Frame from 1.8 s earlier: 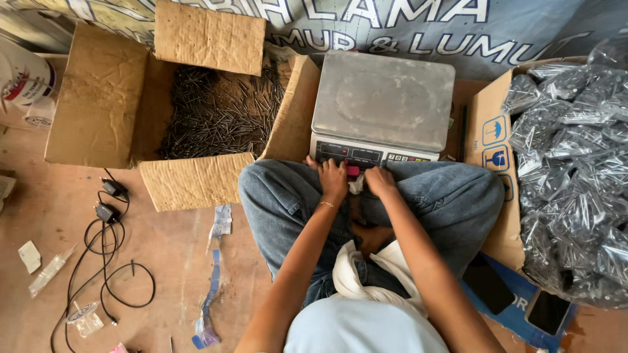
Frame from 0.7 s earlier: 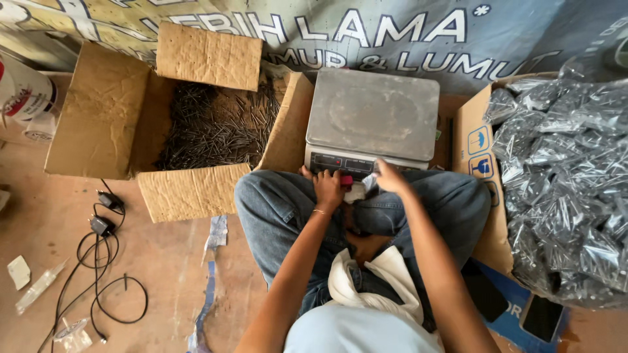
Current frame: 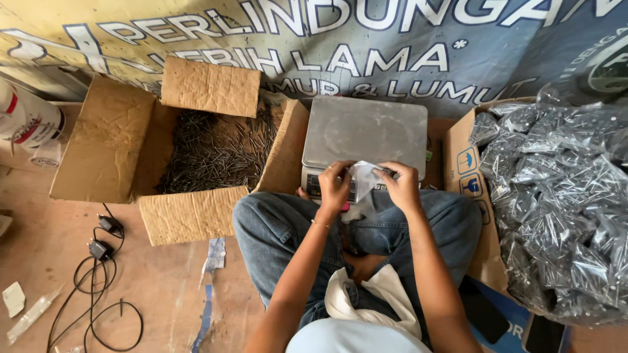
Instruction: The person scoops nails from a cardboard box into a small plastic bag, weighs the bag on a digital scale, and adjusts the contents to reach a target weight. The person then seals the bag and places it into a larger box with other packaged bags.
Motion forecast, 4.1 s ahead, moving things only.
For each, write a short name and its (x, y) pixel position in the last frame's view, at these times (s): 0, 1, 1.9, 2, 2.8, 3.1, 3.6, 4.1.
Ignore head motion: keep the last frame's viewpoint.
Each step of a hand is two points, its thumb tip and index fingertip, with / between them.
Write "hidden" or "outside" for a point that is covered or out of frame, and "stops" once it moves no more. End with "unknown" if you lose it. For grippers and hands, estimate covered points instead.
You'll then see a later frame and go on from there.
small clear plastic bag: (364, 179) (373, 160) (367, 167) (370, 166) (367, 177) (371, 178) (371, 186) (376, 172)
left hand: (350, 175)/(356, 166) (363, 180)/(357, 175) (357, 171)/(359, 164) (358, 171)/(359, 166) (354, 159)/(361, 169) (378, 186)/(369, 171) (373, 203)/(373, 172) (375, 174)/(367, 151)
right hand: (374, 173)/(377, 171) (377, 178)/(376, 174) (380, 166)/(379, 167) (381, 165)/(382, 164) (386, 172)/(385, 166) (373, 192)/(389, 168) (374, 193)/(391, 170) (364, 192)/(388, 163)

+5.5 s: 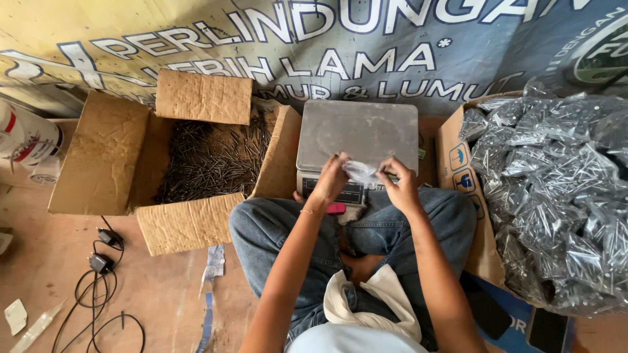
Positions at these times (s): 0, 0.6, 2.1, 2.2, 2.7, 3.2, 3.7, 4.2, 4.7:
small clear plastic bag: (360, 173) (357, 175) (189, 171) (188, 173) (194, 171) (208, 174) stops
handful of nails: hidden hidden hidden hidden (232, 172) (208, 160) (202, 166) hidden hidden
left hand: (356, 146)/(353, 148) (356, 180)/(358, 164) (188, 170)/(180, 160) (191, 173)/(181, 162) (195, 169)/(188, 156) (212, 174)/(206, 160) (209, 173)/(200, 158) stops
right hand: (371, 171)/(374, 170) (363, 178)/(367, 175) (220, 198)/(208, 166) (225, 186)/(212, 174) (237, 188)/(232, 180) (210, 176)/(201, 168) (206, 174)/(197, 167) (217, 160)/(211, 159) (282, 192)/(253, 197)

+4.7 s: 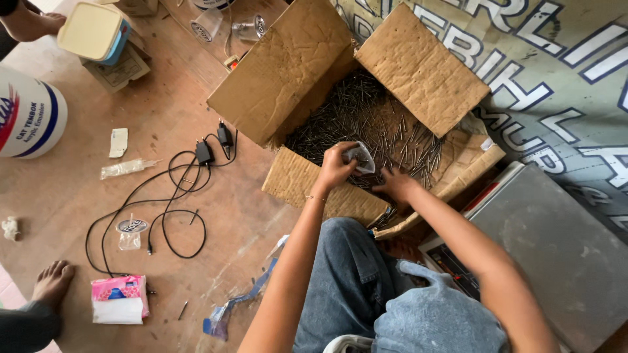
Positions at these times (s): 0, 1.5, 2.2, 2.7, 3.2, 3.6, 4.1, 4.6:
handful of nails: hidden hidden hidden hidden hidden (398, 156) (375, 161) hidden
left hand: (360, 162)/(366, 143) (365, 163)/(366, 145) (358, 168)/(362, 149) (355, 171)/(360, 152) (358, 172)/(363, 152) (367, 169)/(371, 152) stops
right hand: (406, 219)/(371, 197) (372, 157)/(365, 145) (358, 131)/(357, 95) (347, 126)/(349, 86) (367, 158)/(363, 141) (389, 177)/(390, 161) (376, 175)/(372, 163) (378, 158)/(372, 143)

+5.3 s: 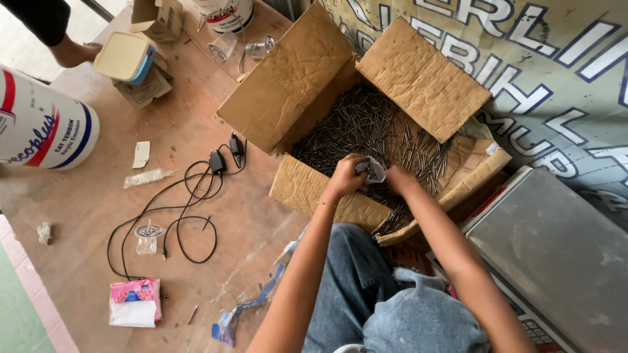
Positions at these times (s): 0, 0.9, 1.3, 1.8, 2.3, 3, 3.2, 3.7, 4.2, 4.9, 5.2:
right hand: (385, 195)/(384, 191) (375, 174)/(370, 164) (376, 150)/(373, 135) (361, 158)/(361, 124) (381, 186)/(375, 172) (373, 178)/(368, 168) (376, 174)/(369, 163) (388, 179)/(384, 164) (382, 188)/(393, 172) (391, 183)/(392, 171) (376, 168)/(371, 161)

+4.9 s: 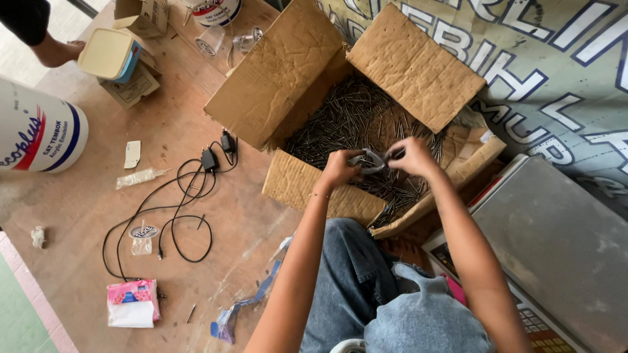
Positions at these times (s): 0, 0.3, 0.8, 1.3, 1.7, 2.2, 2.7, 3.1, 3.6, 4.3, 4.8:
right hand: (386, 174)/(387, 162) (371, 159)/(366, 152) (368, 157)/(364, 146) (359, 147)/(358, 129) (334, 135)/(328, 97) (361, 135)/(357, 122) (373, 149)/(371, 139) (365, 164)/(360, 151) (389, 188)/(382, 163) (387, 181)/(382, 171) (369, 162)/(365, 152)

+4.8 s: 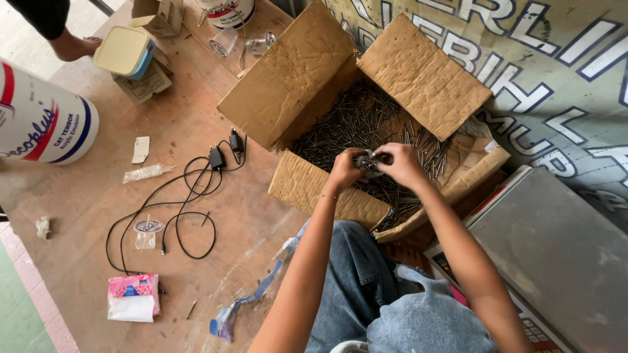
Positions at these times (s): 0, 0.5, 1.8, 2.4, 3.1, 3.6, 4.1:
small clear plastic bag: (369, 166) (371, 168) (373, 165) (368, 165) (371, 163) (378, 167) (453, 176)
left hand: (374, 174)/(379, 153) (372, 175)/(373, 153) (373, 172)/(376, 157) (376, 172)/(375, 155) (370, 166)/(376, 147) (377, 162)/(380, 152) (452, 178)/(455, 164)
right hand: (375, 168)/(371, 158) (377, 144)/(377, 132) (393, 165)/(387, 153) (379, 172)/(364, 160) (376, 165)/(379, 172) (379, 167)/(381, 161) (474, 184)/(476, 170)

